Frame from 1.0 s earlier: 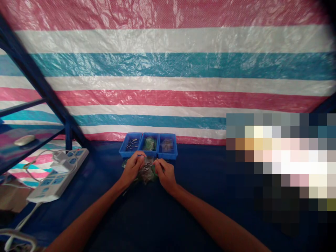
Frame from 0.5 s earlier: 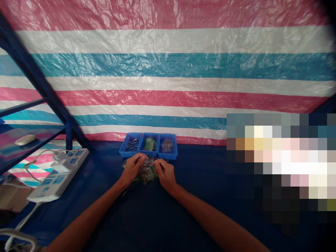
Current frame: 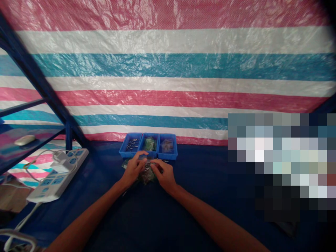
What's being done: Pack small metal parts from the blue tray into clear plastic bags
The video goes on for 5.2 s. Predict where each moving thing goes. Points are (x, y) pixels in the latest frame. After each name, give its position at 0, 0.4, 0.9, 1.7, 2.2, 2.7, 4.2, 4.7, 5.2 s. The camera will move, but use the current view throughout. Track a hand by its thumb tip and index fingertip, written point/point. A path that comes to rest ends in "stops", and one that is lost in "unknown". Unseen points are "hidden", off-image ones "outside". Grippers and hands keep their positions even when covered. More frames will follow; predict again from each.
left hand: (147, 160)/(148, 155) (147, 160)/(149, 155) (149, 163)/(145, 170) (130, 146)/(133, 150) (130, 149)/(133, 150) (129, 148)/(132, 150) (144, 160)/(144, 162) (145, 161)/(146, 160) (146, 162)/(146, 161)
right hand: (153, 166)/(150, 163) (151, 168)/(148, 168) (156, 162)/(153, 166) (156, 163)/(150, 165) (130, 200)/(128, 194) (131, 191)/(133, 189) (153, 163)/(151, 163) (154, 161)/(152, 165) (154, 161)/(153, 167)

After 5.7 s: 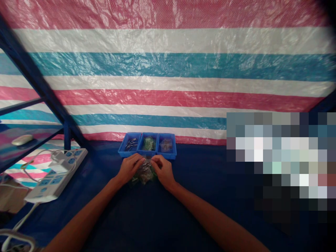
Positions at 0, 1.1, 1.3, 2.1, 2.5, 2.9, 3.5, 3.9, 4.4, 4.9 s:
left hand: (144, 160)/(144, 163) (144, 161)/(144, 163) (143, 161)/(144, 164) (144, 161)/(145, 161) (140, 157)/(144, 156) (141, 157)/(144, 151) (144, 161)/(149, 158) (143, 160)/(146, 156) stops

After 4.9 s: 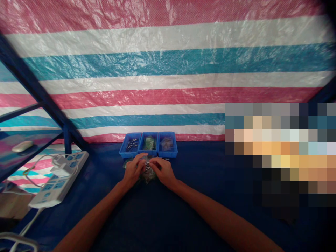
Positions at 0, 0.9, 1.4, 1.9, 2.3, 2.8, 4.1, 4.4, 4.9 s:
left hand: (144, 161)/(147, 155) (144, 161)/(147, 160) (146, 161)/(149, 157) (146, 162)/(149, 158) (147, 162)/(146, 154) (146, 161)/(146, 153) (134, 146)/(133, 141) (143, 162)/(144, 161) (143, 160)/(143, 160)
right hand: (151, 164)/(149, 165) (154, 161)/(149, 160) (157, 159)/(151, 159) (158, 160)/(153, 158) (157, 161)/(152, 159) (153, 164)/(149, 163) (156, 160)/(152, 160) (149, 168)/(149, 166) (151, 167)/(151, 167)

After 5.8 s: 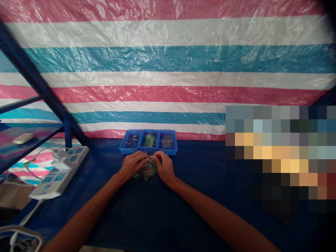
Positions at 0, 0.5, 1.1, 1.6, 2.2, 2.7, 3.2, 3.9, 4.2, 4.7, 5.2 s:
left hand: (148, 160)/(149, 159) (147, 160)/(148, 159) (146, 159)/(147, 156) (145, 158)/(146, 157) (144, 158)/(145, 159) (143, 156)/(145, 156) (141, 155)/(139, 163) (146, 160)/(148, 155) (145, 159)/(147, 157) (144, 157)/(145, 153) (143, 157)/(145, 153)

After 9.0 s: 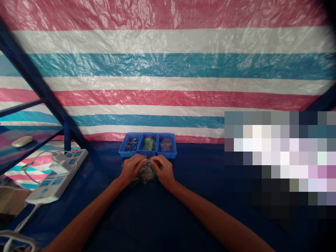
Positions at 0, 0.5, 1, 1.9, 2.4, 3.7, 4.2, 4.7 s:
left hand: (144, 161)/(145, 163) (144, 161)/(143, 166) (146, 163)/(147, 161) (133, 153)/(136, 151) (141, 156)/(144, 153) (140, 157)/(140, 157) (143, 159)/(141, 158) (143, 159)/(143, 158)

